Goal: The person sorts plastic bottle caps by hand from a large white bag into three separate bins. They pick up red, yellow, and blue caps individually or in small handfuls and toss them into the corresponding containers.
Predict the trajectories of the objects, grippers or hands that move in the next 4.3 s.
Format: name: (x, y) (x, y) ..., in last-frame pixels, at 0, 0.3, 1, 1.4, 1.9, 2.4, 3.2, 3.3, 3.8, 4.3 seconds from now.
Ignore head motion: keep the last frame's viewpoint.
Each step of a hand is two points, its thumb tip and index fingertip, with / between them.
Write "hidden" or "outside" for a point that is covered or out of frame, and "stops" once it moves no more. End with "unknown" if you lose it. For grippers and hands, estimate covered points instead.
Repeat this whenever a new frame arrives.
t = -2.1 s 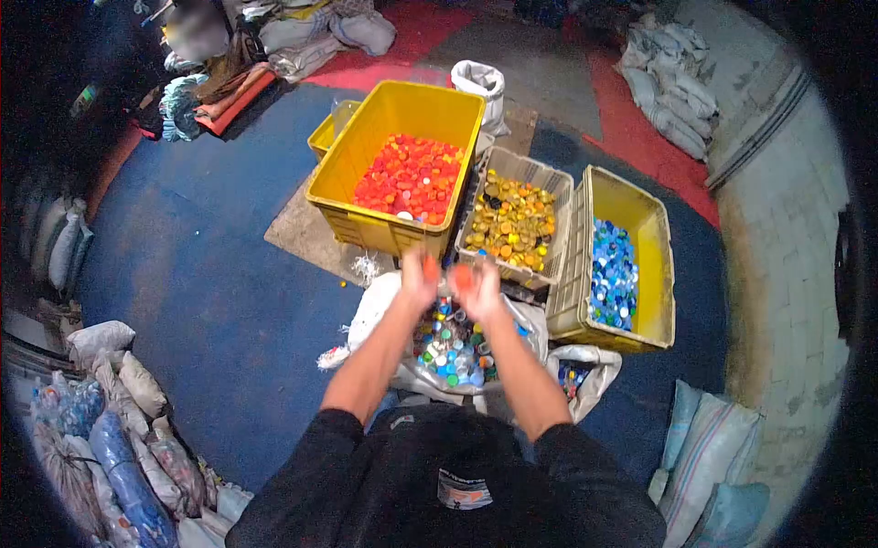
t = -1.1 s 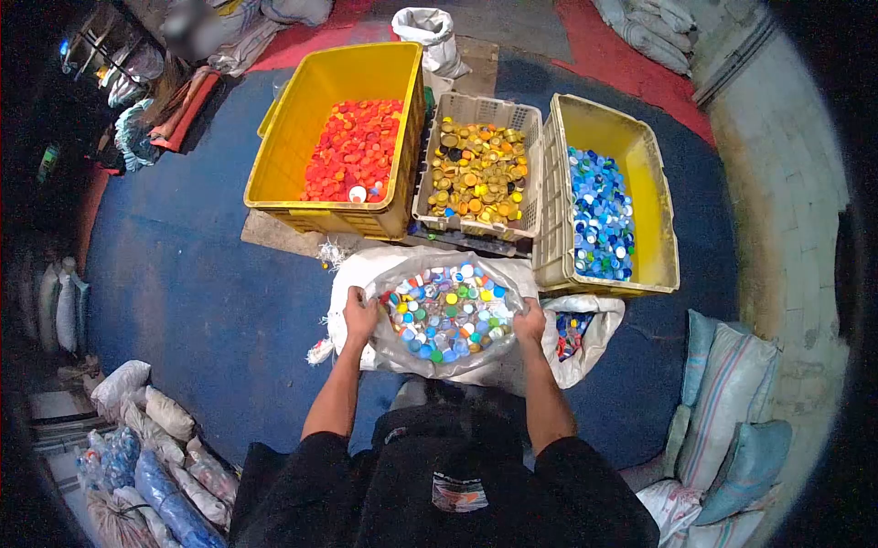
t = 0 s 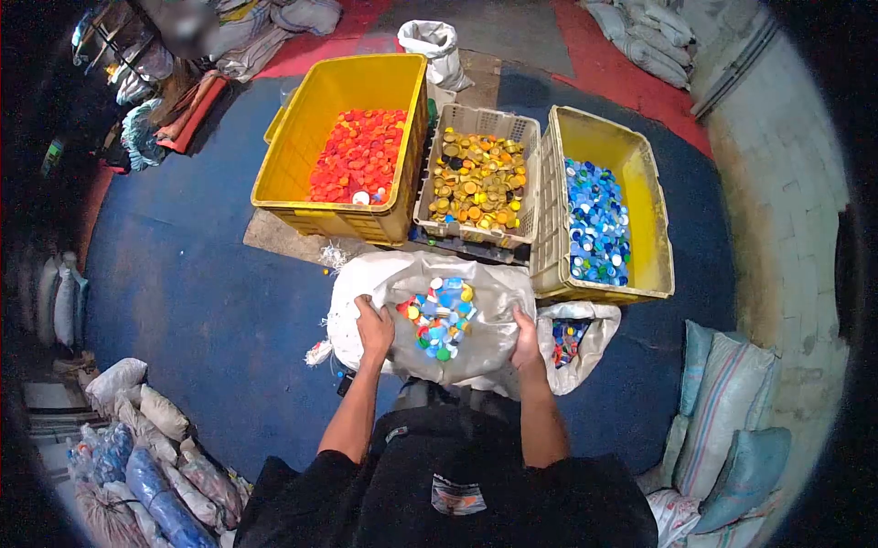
handful of red caps: hidden hidden hidden hidden hidden (378, 305) (395, 300) (405, 301) (420, 337) (397, 351)
left hand: (380, 304)/(366, 292) (372, 304)/(359, 293) (369, 301)/(353, 289) (370, 311)/(346, 299) (363, 297)/(343, 295) (351, 345)/(347, 350) (353, 341)/(349, 340) (364, 335)/(364, 333) (413, 324)/(422, 326) (395, 348)/(401, 340)
right hand: (515, 307)/(504, 305) (513, 315)/(520, 306) (520, 319)/(533, 309) (495, 317)/(506, 293) (495, 312)/(510, 297) (382, 310)/(382, 301) (392, 301)/(397, 294) (408, 304)/(410, 298) (437, 335)/(432, 330) (437, 329)/(440, 323)

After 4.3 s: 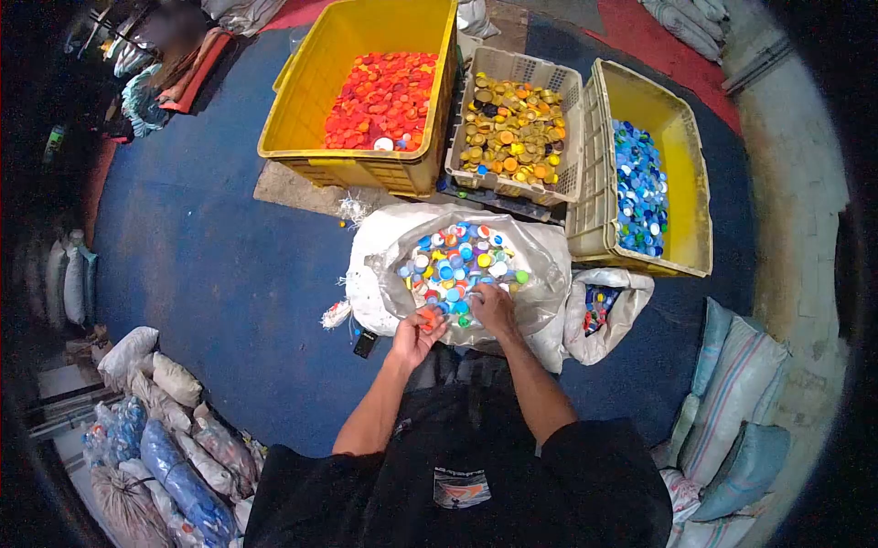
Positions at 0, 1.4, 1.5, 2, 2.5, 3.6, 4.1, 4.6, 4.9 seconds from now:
handful of red caps: (428, 319) (396, 323) (402, 322) (413, 299) (416, 294) (428, 305) hidden hidden hidden
handful of red caps: hidden (461, 282) (481, 293) (487, 317) (499, 327) (476, 309) hidden hidden hidden
left hand: (426, 316)/(433, 307) (391, 311)/(397, 310) (397, 310)/(402, 310) (421, 297)/(421, 291) (429, 289)/(425, 288) (417, 285)/(429, 282) (322, 165)/(349, 164) (440, 283)/(429, 270) (450, 277)/(440, 253)
right hand: (473, 294)/(476, 287) (463, 277)/(455, 273) (487, 280)/(477, 279) (484, 300)/(484, 308) (496, 311)/(495, 316) (484, 288)/(470, 284) (489, 175)/(492, 157) (500, 339)/(505, 325) (484, 362)/(493, 343)

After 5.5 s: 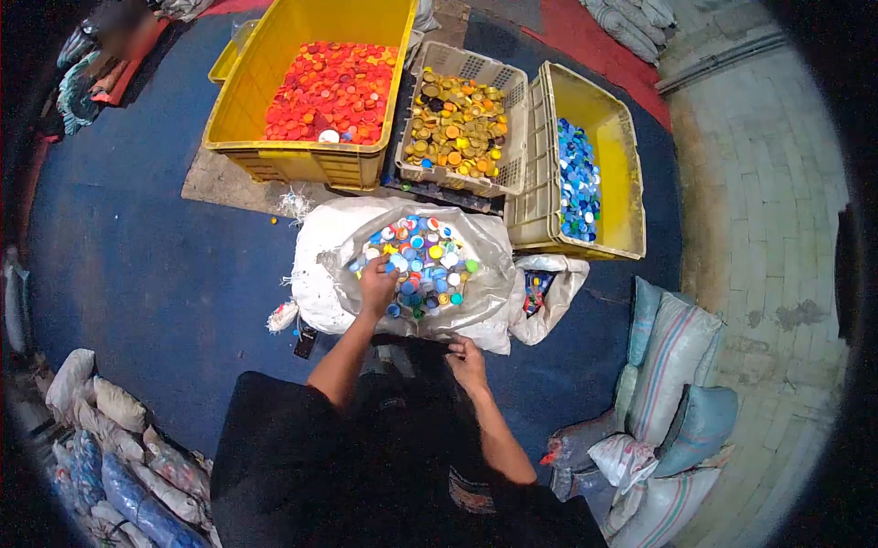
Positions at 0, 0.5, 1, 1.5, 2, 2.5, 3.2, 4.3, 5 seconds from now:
handful of blue caps: (387, 270) (361, 317) (362, 334) (367, 295) (383, 270) (380, 269) (388, 309) (385, 287) (379, 311)
handful of blue caps: hidden hidden hidden (416, 265) (460, 307) (449, 293) (420, 269) (450, 296) (411, 288)
left hand: (397, 270)/(389, 261) (358, 301)/(363, 301) (370, 321)/(369, 318) (379, 288)/(372, 283) (399, 263)/(382, 252) (388, 262)/(387, 260) (394, 295)/(392, 299) (394, 275)/(390, 276) (378, 300)/(380, 288)
right hand: (449, 356)/(455, 337) (429, 286)/(437, 278) (409, 261)/(408, 245) (414, 268)/(420, 257) (458, 310)/(455, 298) (444, 287)/(446, 292) (415, 271)/(425, 256) (444, 298)/(447, 292) (415, 291)/(415, 279)

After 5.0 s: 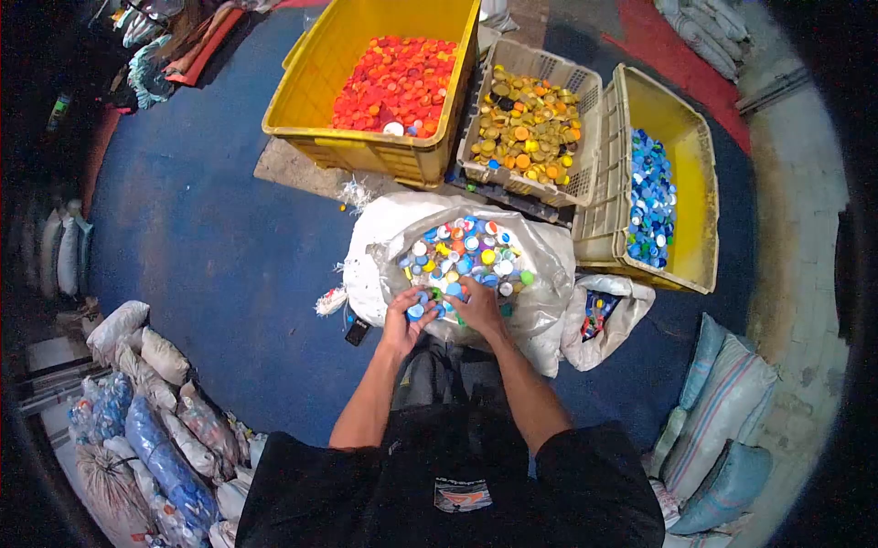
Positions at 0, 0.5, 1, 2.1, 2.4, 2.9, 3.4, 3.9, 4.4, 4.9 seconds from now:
handful of blue caps: (416, 311) (506, 318) (663, 296) hidden hidden hidden hidden hidden hidden hidden
handful of blue caps: (456, 292) (555, 338) (664, 316) hidden hidden hidden hidden hidden hidden hidden
handful of yellow and gold caps: hidden hidden hidden hidden hidden hidden hidden (465, 324) (435, 310) (433, 307)
handful of yellow and gold caps: hidden hidden hidden (500, 306) (507, 306) (519, 305) (507, 313) (523, 305) (502, 311) (497, 309)
left hand: (416, 299)/(421, 287) (510, 311)/(517, 300) (663, 275)/(665, 285) (450, 338)/(453, 337) (438, 332)/(441, 332) (452, 311)/(448, 305) (494, 304)/(497, 303) (463, 300)/(468, 303) (444, 296)/(444, 302) (447, 301)/(443, 297)
right hand: (459, 296)/(462, 283) (567, 338)/(557, 315) (672, 328)/(668, 321) (497, 312)/(503, 291) (491, 303)/(498, 280) (528, 296)/(519, 289) (504, 312)/(503, 298) (519, 297)/(523, 289) (497, 318)/(507, 298) (493, 317)/(500, 296)

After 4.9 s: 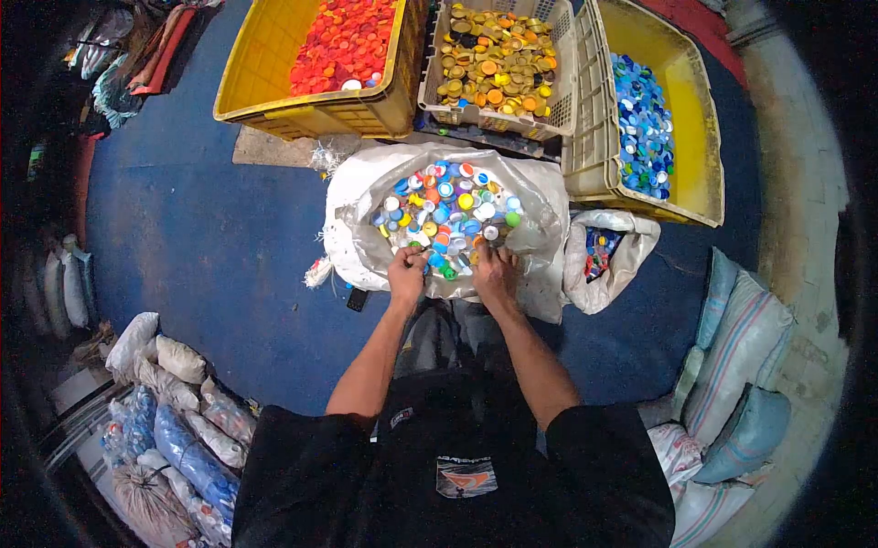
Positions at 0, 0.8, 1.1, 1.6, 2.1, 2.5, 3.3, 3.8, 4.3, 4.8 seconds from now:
handful of yellow and gold caps: (412, 263) (421, 230) (423, 229) (407, 255) (399, 286) (390, 283) (410, 266) (440, 285) (478, 221) hidden
handful of yellow and gold caps: (481, 258) (520, 289) (519, 288) (473, 203) (456, 193) (451, 191) (448, 241) (460, 275) (514, 232) hidden
left hand: (425, 255)/(421, 252) (430, 239)/(432, 216) (432, 236)/(429, 213) (400, 244)/(414, 243) (395, 265)/(401, 273) (389, 263)/(393, 266) (411, 237)/(422, 246) (439, 259)/(447, 274) (474, 203)/(483, 203) (390, 186)/(424, 189)
right hand: (478, 266)/(483, 243) (528, 268)/(525, 277) (519, 267)/(519, 273) (467, 203)/(470, 196) (454, 192)/(452, 183) (440, 196)/(450, 180) (435, 247)/(442, 222) (455, 271)/(451, 254) (534, 229)/(516, 220) (557, 220)/(550, 214)

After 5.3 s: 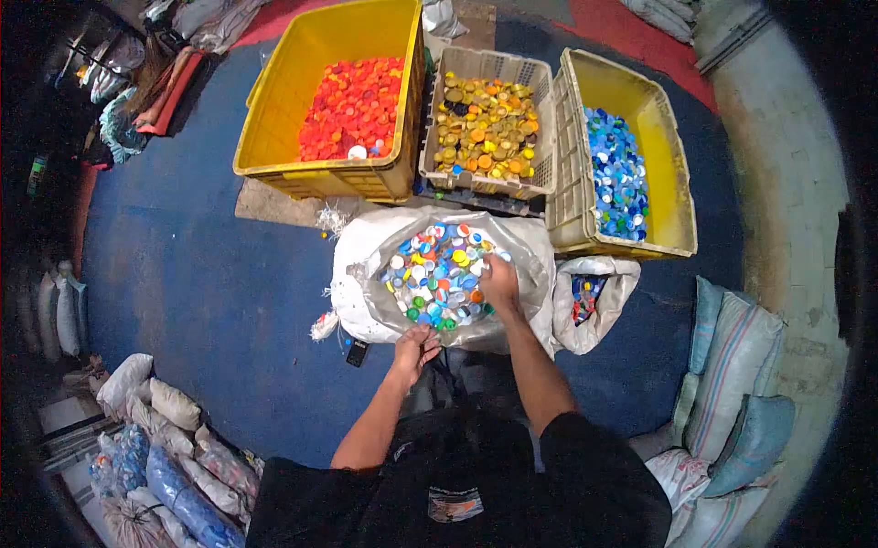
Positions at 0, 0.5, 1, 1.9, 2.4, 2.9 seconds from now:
few purple caps: hidden hidden hidden (448, 274) (428, 300) (407, 320)
few dark caps: hidden hidden (494, 262) (505, 314) (486, 283) (485, 277)
left hand: (425, 327)/(429, 328) (412, 328)/(414, 325) (441, 299)/(436, 298) (458, 274)/(443, 266) (420, 293)/(424, 291) (404, 303)/(408, 304)
right hand: (487, 269)/(486, 256) (473, 258)/(469, 243) (492, 263)/(486, 257) (505, 303)/(500, 302) (481, 285)/(486, 278) (477, 275)/(482, 272)

